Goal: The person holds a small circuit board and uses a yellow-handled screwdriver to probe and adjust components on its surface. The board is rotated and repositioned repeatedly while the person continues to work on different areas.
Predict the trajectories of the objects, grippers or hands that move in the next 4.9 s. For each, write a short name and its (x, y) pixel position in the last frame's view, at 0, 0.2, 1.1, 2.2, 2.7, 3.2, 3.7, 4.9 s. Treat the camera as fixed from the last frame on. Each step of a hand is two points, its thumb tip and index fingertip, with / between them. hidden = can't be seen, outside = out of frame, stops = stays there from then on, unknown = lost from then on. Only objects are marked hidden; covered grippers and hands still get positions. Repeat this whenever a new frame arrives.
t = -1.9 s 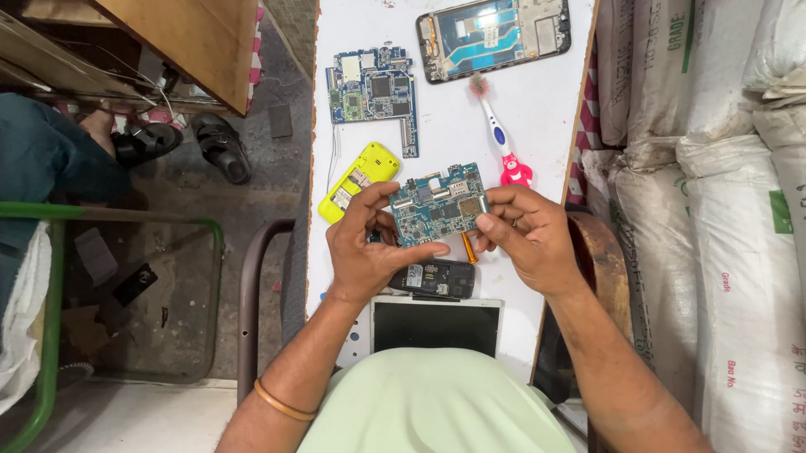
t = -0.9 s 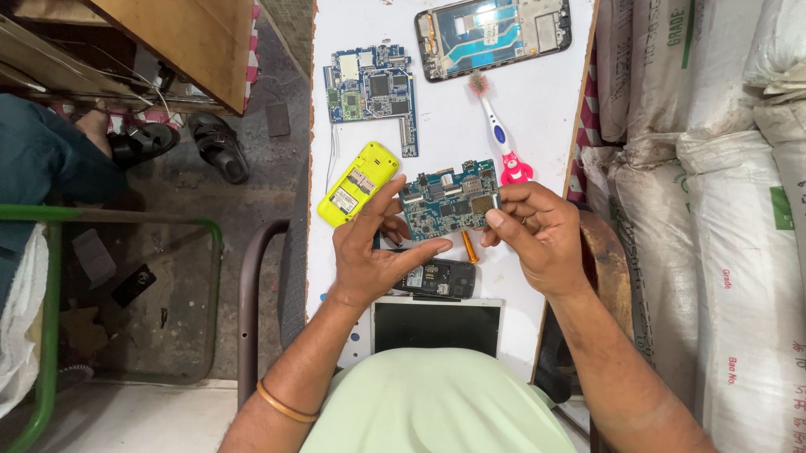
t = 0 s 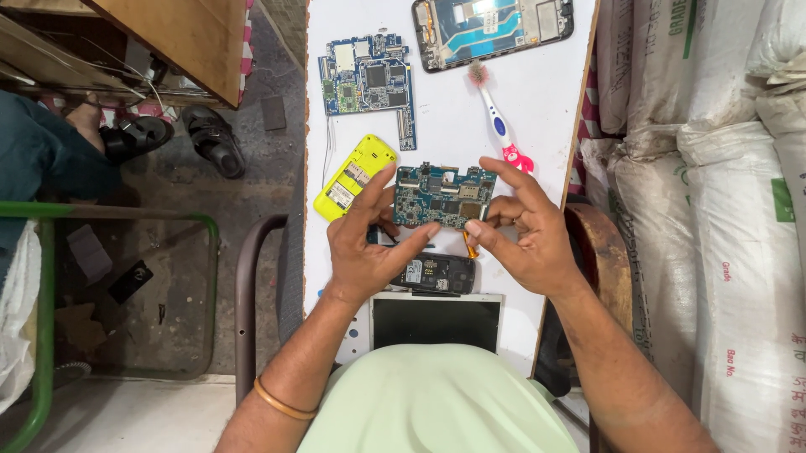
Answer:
small rectangular blue circuit board: (443, 198) (442, 196) (456, 208) (472, 208) (467, 209) (454, 212) (451, 207) (496, 173)
lime yellow phone body: (356, 177) (356, 177) (356, 177) (356, 177) (356, 177) (356, 177) (356, 177) (373, 152)
left hand: (433, 231)/(393, 166) (431, 224)/(392, 163) (445, 236)/(420, 181) (438, 226)/(438, 197) (428, 220)/(427, 204) (416, 217)/(418, 209) (414, 211)/(414, 189) (402, 196)/(377, 170)
right hand: (471, 228)/(484, 161) (470, 230)/(484, 161) (483, 210)/(480, 169) (487, 209)/(508, 187) (478, 216)/(494, 190) (473, 226)/(474, 200) (482, 219)/(478, 179) (548, 185)/(550, 132)

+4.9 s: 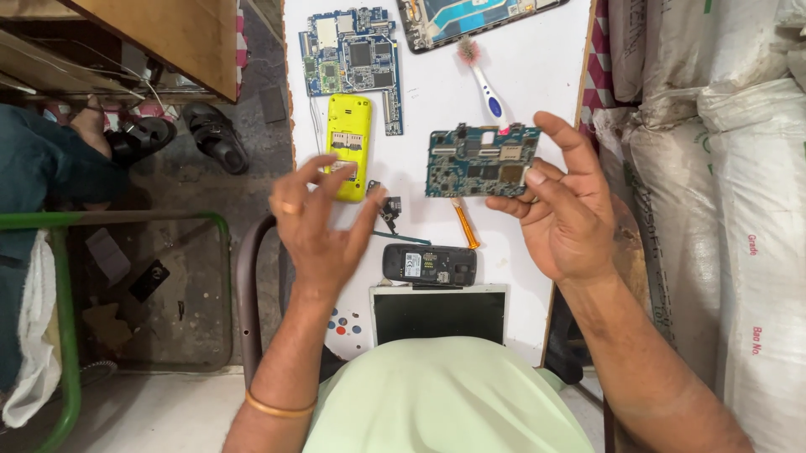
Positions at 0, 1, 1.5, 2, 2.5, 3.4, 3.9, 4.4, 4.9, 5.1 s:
small rectangular blue circuit board: (481, 162) (432, 198) (432, 201) (426, 201) (428, 203) (435, 202) (455, 209) (504, 174) (494, 179) (492, 180)
thin L-shaped circuit board strip: (374, 226) (374, 226) (374, 226) (374, 226) (374, 226) (374, 226) (374, 226) (374, 226) (372, 210) (376, 200)
small black phone component: (390, 210) (390, 210) (390, 210) (390, 210) (390, 210) (390, 210) (390, 210) (390, 210) (405, 197) (416, 185)
left hand: (383, 192)/(353, 166) (415, 232)/(375, 174) (412, 234)/(377, 171) (407, 232)/(373, 171) (410, 236)/(375, 174) (404, 224)/(382, 181) (415, 223)/(407, 214) (360, 210)/(353, 196) (387, 234)/(398, 216) (393, 222)/(409, 205)
right hand: (536, 173)/(538, 113) (483, 213)/(476, 163) (481, 219)/(476, 169) (486, 217)/(472, 167) (478, 222)/(474, 171) (479, 215)/(482, 171) (468, 211)/(502, 183) (525, 175)/(563, 159) (524, 182)/(560, 165) (522, 182)/(559, 166)

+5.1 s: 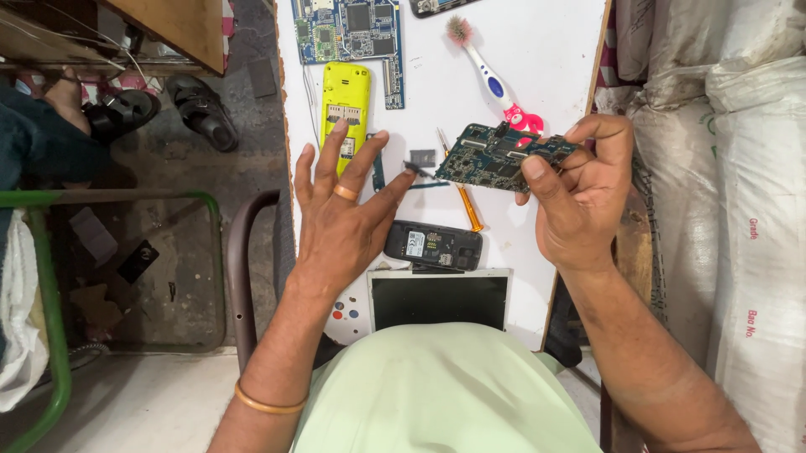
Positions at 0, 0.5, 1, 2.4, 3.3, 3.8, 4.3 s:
small rectangular blue circuit board: (501, 159) (474, 161) (444, 181) (449, 198) (440, 202) (427, 186) (418, 205)
left hand: (394, 203)/(411, 186) (405, 197)/(395, 165) (425, 220)/(390, 164) (435, 233)/(401, 175) (390, 198)/(398, 183) (371, 192)/(386, 179) (405, 211)/(391, 182)
right hand: (533, 161)/(573, 144) (515, 165)/(529, 126) (483, 185)/(477, 141) (461, 198)/(483, 165) (487, 195)/(476, 145) (500, 187)/(474, 158) (472, 222)/(467, 182)

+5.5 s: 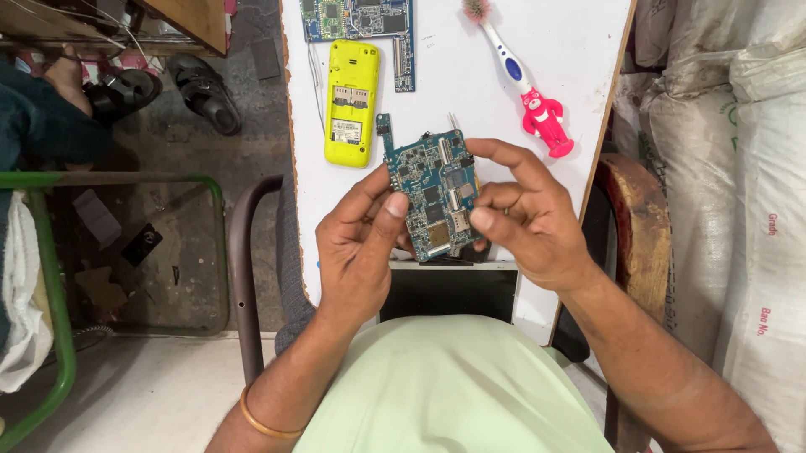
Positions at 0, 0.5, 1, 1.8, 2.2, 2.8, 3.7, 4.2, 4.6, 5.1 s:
small rectangular blue circuit board: (436, 195) (449, 205) (458, 220) (483, 181) (486, 175) (477, 183) (448, 201) (442, 209) (433, 203) (437, 203)
left hand: (396, 202)/(403, 164) (411, 212)/(422, 175) (423, 215)/(436, 183) (426, 212)/(439, 188) (419, 211)/(437, 191) (423, 219)/(427, 217) (385, 192)/(397, 208) (378, 190)/(394, 205) (372, 190)/(384, 200) (374, 191)/(393, 196)
right hand: (472, 215)/(469, 142) (471, 217)/(474, 199) (479, 209)/(476, 175) (527, 166)/(530, 155) (530, 163)/(535, 153) (524, 173)/(533, 162) (473, 230)/(463, 199) (459, 254)/(449, 221) (457, 242)/(454, 173) (474, 215)/(476, 160)

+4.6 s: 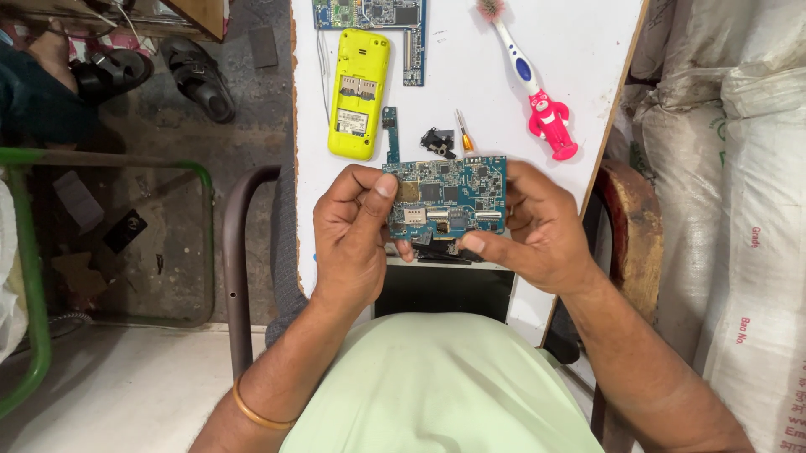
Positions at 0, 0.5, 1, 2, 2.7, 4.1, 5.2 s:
small rectangular blue circuit board: (446, 198) (449, 198) (456, 192) (477, 200) (474, 200) (401, 163) (392, 170)
yellow-handled screwdriver: (470, 151) (470, 151) (470, 151) (470, 151) (470, 151) (470, 151) (500, 154)
left hand: (384, 181)/(395, 192) (387, 183)/(404, 189) (402, 190)/(410, 191) (415, 199)/(432, 202) (441, 225)/(438, 201) (360, 170)/(377, 168) (359, 175)/(368, 163)
right hand: (468, 237)/(468, 169) (484, 212)/(489, 157) (491, 206)/(496, 156) (467, 219)/(498, 169) (467, 219)/(494, 167) (578, 155)/(545, 164) (504, 167)/(517, 162)

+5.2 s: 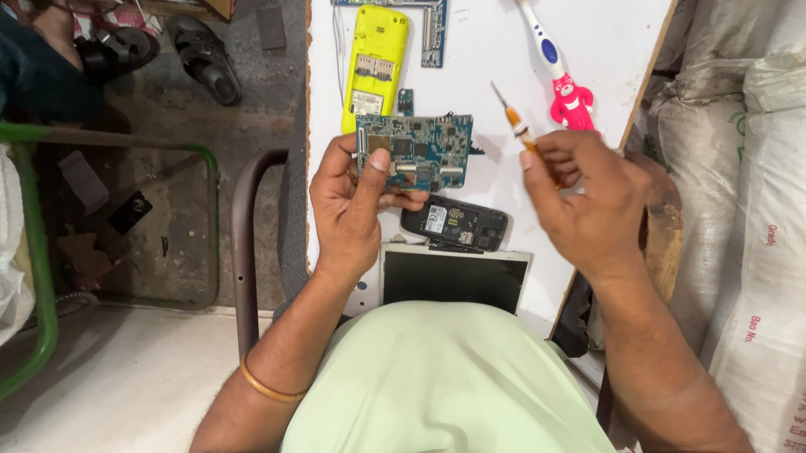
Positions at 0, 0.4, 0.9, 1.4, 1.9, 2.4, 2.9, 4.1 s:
yellow-handled screwdriver: (526, 138) (519, 171) (492, 205) (488, 197) (482, 207) (494, 197) (488, 198) (500, 193)
left hand: (380, 154)/(388, 144) (385, 155)/(384, 141) (403, 172)/(392, 152) (397, 160)/(403, 126) (387, 158)/(389, 124) (379, 155)/(375, 120) (379, 155)/(373, 119) (386, 161)/(382, 129)
right hand: (528, 152)/(541, 148) (530, 181)/(536, 170) (481, 210)/(493, 196) (481, 201)/(478, 177) (478, 209)/(472, 187) (489, 197)/(484, 175) (483, 199)/(475, 174) (491, 192)/(486, 172)

